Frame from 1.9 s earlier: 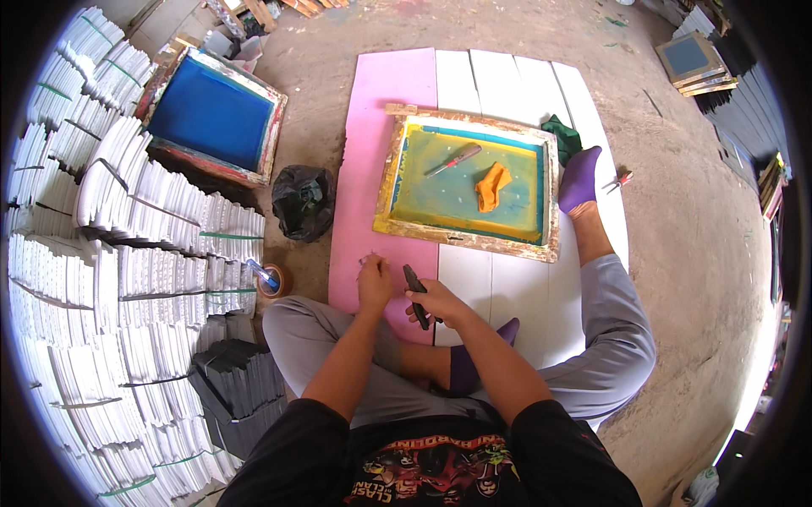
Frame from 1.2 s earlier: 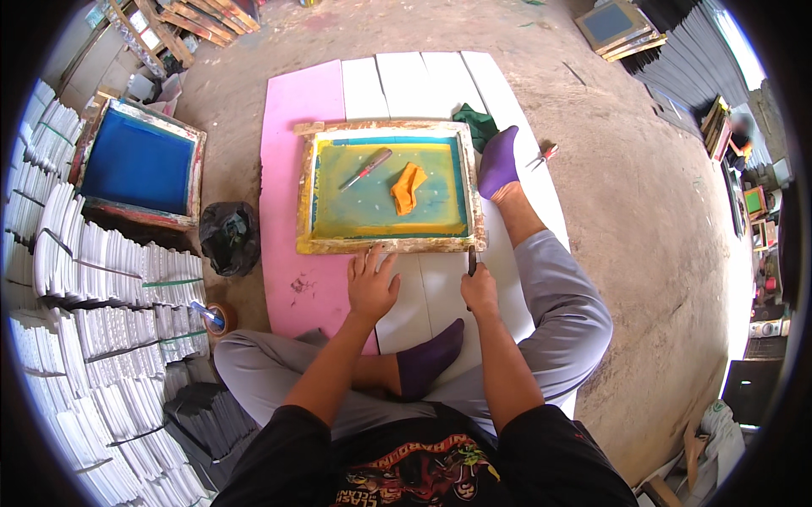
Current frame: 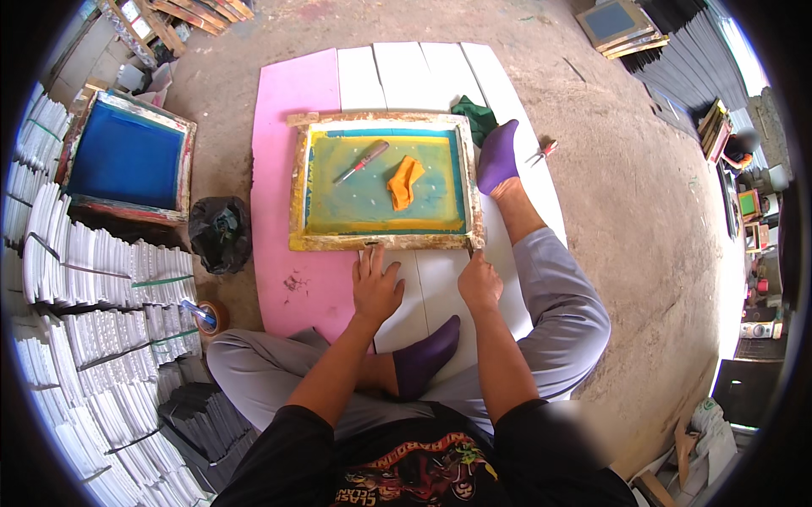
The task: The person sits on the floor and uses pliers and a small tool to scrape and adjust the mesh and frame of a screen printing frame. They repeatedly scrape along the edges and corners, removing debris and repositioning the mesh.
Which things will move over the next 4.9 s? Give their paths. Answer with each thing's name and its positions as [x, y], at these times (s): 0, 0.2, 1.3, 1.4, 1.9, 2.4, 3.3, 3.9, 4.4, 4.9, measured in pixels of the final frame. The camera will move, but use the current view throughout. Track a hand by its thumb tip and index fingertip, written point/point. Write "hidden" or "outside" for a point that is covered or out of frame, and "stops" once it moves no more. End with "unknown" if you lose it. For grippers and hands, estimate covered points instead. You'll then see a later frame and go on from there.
black-handled pliers: [473, 259] [473, 257] [350, 305] [356, 302] [465, 263] [462, 260] [462, 265] [359, 300] [391, 287] [458, 259]
left hand: [401, 282]/[397, 264] [401, 282]/[398, 265] [309, 277]/[306, 281] [302, 278]/[299, 285] [381, 273]/[374, 256] [391, 277]/[386, 259] [391, 276]/[387, 262] [338, 273]/[338, 273] [304, 276]/[300, 283] [392, 275]/[385, 256]
right hand: [474, 268]/[477, 261] [473, 269]/[477, 259] [343, 308]/[344, 304] [348, 304]/[348, 299] [457, 272]/[466, 268] [461, 270]/[464, 267] [452, 272]/[454, 269] [350, 310]/[350, 302] [383, 290]/[386, 286] [451, 269]/[462, 264]

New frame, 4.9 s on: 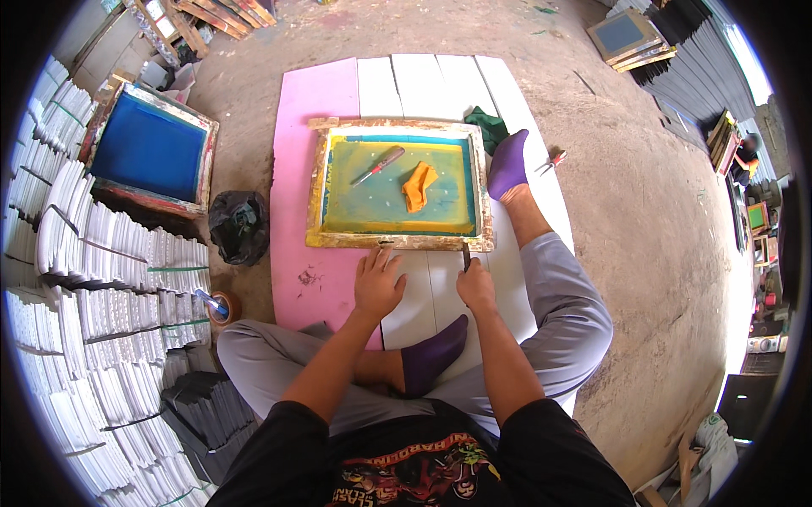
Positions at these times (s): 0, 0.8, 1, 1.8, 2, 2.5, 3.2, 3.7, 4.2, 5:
black-handled pliers: [467, 262] [470, 263] [464, 268] [358, 302] [389, 294] [460, 264] [463, 260] [462, 261] [433, 279] [407, 294]
left hand: [403, 276]/[397, 257] [408, 275]/[401, 259] [408, 272]/[401, 257] [316, 274]/[313, 278] [319, 276]/[314, 281] [398, 278]/[389, 253] [401, 279]/[393, 258] [399, 276]/[392, 259] [396, 269]/[389, 257] [318, 276]/[311, 278]
right hand: [461, 272]/[471, 268] [465, 273]/[468, 267] [453, 274]/[455, 271] [350, 305]/[352, 301] [381, 295]/[385, 297] [452, 270]/[462, 269] [463, 270]/[467, 265] [460, 268]/[461, 269] [425, 288]/[425, 284] [399, 297]/[401, 297]

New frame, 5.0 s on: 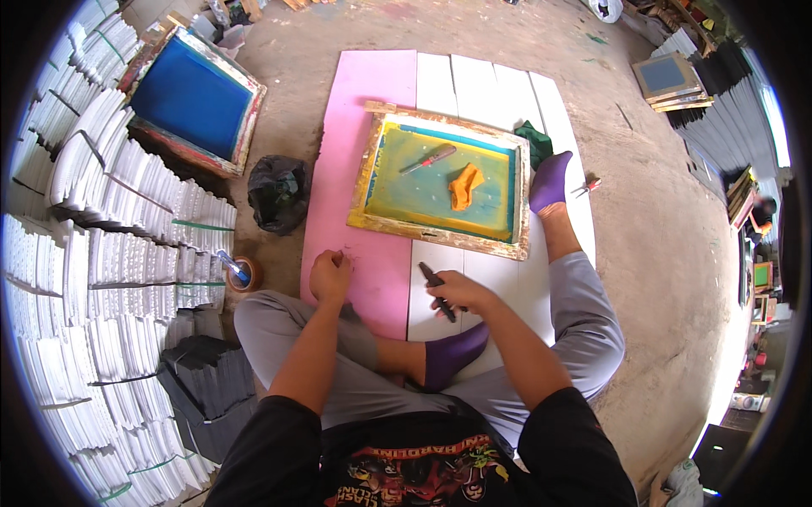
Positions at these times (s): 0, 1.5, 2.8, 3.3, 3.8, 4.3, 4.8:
black-handled pliers: [436, 289] [494, 266] [410, 285] [465, 276] [521, 257] [523, 254] [509, 263]
left hand: [348, 257]/[339, 258] [423, 272]/[418, 255] [377, 259]/[377, 268] [375, 256]/[366, 260] [415, 273]/[408, 248] [416, 277]/[408, 252] [412, 279]/[404, 255]
right hand: [429, 290]/[429, 291] [497, 277]/[500, 270] [404, 292]/[408, 291] [465, 285]/[471, 281] [520, 263]/[526, 262] [519, 258]/[524, 259] [510, 269]/[513, 268]

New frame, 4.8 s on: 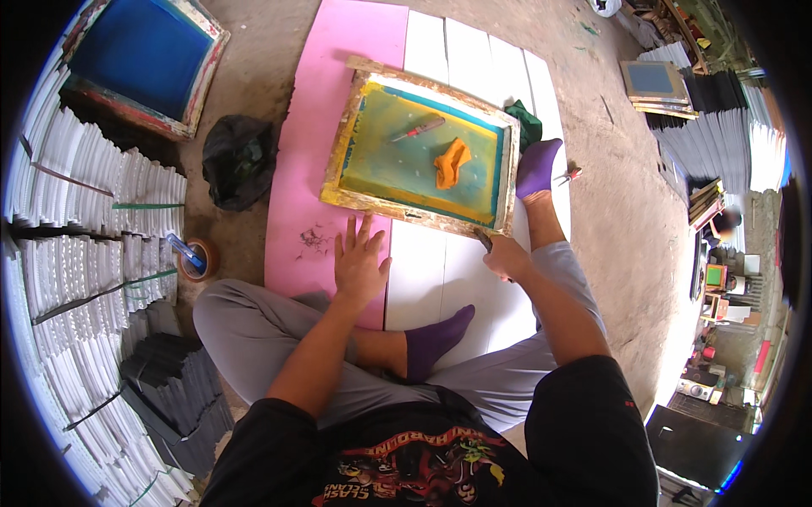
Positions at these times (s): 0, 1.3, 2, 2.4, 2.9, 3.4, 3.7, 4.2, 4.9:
black-handled pliers: [490, 247] [353, 270] [453, 249] [458, 243] [462, 244] [459, 248] [455, 252] [352, 272] [453, 246]
left hand: [388, 260]/[380, 234] [331, 242]/[332, 248] [364, 250]/[358, 230] [406, 260]/[405, 231] [407, 262]/[403, 237] [406, 260]/[402, 237] [409, 253]/[405, 235] [329, 238]/[326, 240] [386, 253]/[382, 222]
right hand: [491, 254]/[493, 252] [353, 283]/[355, 275] [449, 258]/[453, 254] [455, 255]/[459, 251] [463, 257]/[465, 251] [452, 257]/[453, 256] [446, 258]/[445, 256] [346, 280]/[342, 271] [448, 256]/[453, 253]

